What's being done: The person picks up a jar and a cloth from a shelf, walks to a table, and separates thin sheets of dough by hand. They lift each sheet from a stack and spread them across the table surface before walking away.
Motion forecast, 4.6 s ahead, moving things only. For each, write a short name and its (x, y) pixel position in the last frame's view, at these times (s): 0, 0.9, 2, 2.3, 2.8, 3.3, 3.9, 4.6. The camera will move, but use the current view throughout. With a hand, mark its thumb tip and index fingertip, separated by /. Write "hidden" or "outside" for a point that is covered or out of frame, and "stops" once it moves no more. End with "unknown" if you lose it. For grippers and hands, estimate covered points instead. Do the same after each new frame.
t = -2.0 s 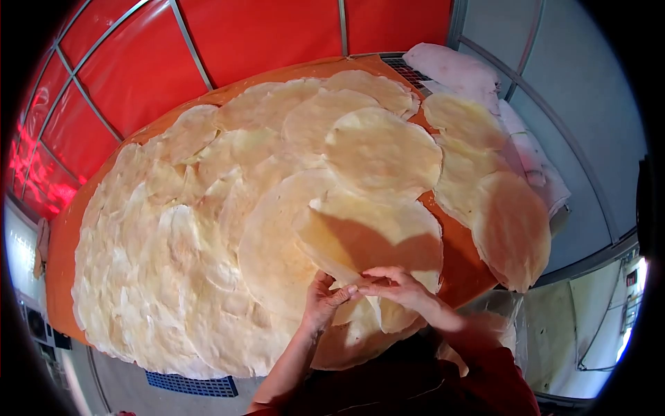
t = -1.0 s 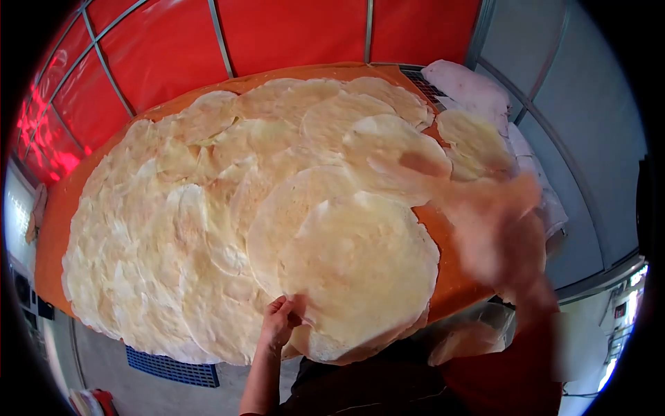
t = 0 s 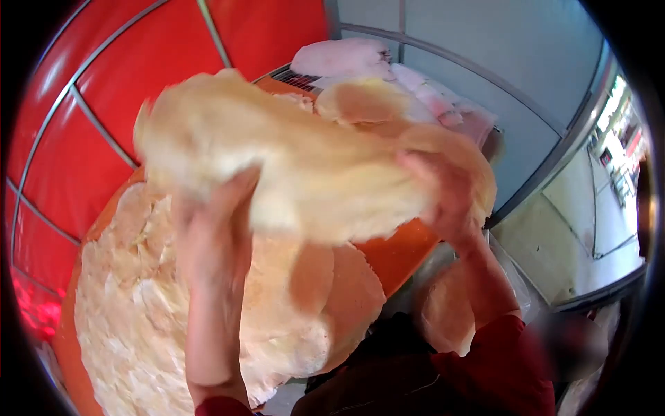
thin round dough sheet: (291, 166) (299, 240) (299, 240) (299, 240) (299, 240) (299, 240) hidden hidden
thin round dough sheet: hidden (398, 135) (407, 177) (434, 167) (388, 177) hidden hidden hidden
thin round dough sheet: hidden hidden (366, 241) (382, 226) (372, 227) (481, 108) (320, 140) (320, 140)
thin round dough sheet: hidden hidden hidden hidden hidden (382, 232) (376, 244) (376, 244)
thin round dough sheet: hidden hidden hidden (375, 125) (375, 125) (375, 125) (375, 125) (439, 104)
left hand: (251, 179)/(235, 152) (332, 275)/(323, 250) (355, 257)/(351, 247) (321, 226)/(330, 223) (334, 219)/(338, 221) (319, 243)/(320, 245) (291, 272)/(284, 261) (308, 259)/(305, 252)
right hand: (423, 191)/(402, 162) (446, 157)/(444, 154) (423, 168)/(419, 163) (413, 149)/(404, 143) (353, 216)/(356, 211) (465, 50)/(459, 47) (416, 146)/(424, 138) (442, 74)/(447, 75)

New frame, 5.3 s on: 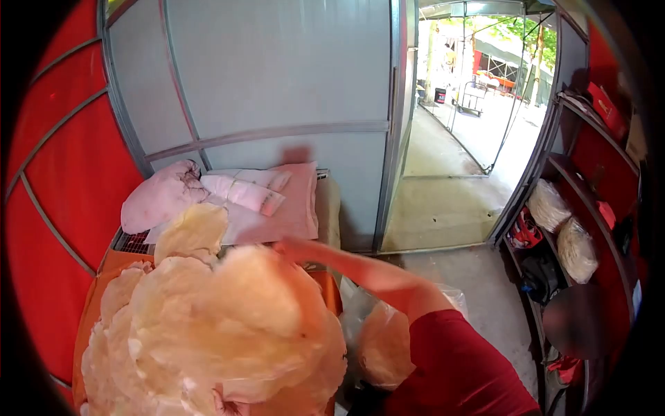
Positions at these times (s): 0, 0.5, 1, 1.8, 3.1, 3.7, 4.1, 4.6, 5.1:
thin round dough sheet: (260, 317) (257, 337) (254, 346) (246, 350) (255, 240) (237, 308) (237, 308) hidden hidden
thin round dough sheet: hidden hidden hidden hidden (257, 338) (247, 353) (221, 208) (254, 276) (254, 276)
left hand: (217, 389)/(223, 376) (231, 367)/(224, 353) (232, 372)/(225, 363) (233, 372)/(228, 364) (248, 382)/(245, 380) (243, 373)/(238, 367) (256, 371)/(262, 367) (240, 409)/(229, 406) outside
right hand: (274, 261)/(277, 250) (259, 378)/(235, 337) (256, 372)/(256, 359) (249, 371)/(244, 351) (251, 208)/(250, 209) (262, 366)/(256, 358) (217, 180)/(217, 181) (243, 291)/(247, 290) (215, 232)/(217, 235)

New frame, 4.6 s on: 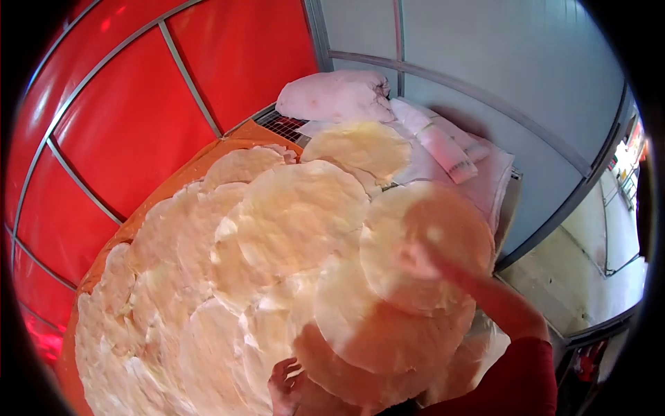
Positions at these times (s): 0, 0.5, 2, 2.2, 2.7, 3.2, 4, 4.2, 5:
thin round dough sheet: (356, 152) (356, 152) (266, 338) (295, 303) (366, 110) (347, 176) hidden hidden hidden
thin round dough sheet: hidden hidden hidden (252, 370) (258, 350) (271, 298) (299, 207) hidden hidden
thin round dough sheet: hidden hidden hidden hidden hidden (270, 356) (258, 322) (259, 271) hidden
left hand: (305, 373)/(294, 361) (285, 377)/(277, 368) (251, 370)/(245, 357) (249, 378)/(243, 367) (234, 383)/(220, 355) (242, 379)/(230, 362) (200, 371)/(223, 351) (217, 385)/(234, 364) outside
right hand: (402, 256)/(407, 257) (389, 164)/(389, 167) (267, 375)/(252, 346) (295, 283)/(293, 272) (331, 138)/(322, 126) (287, 265)/(284, 255) (247, 366)/(227, 350) (253, 235)/(249, 235) (372, 317)/(381, 313)

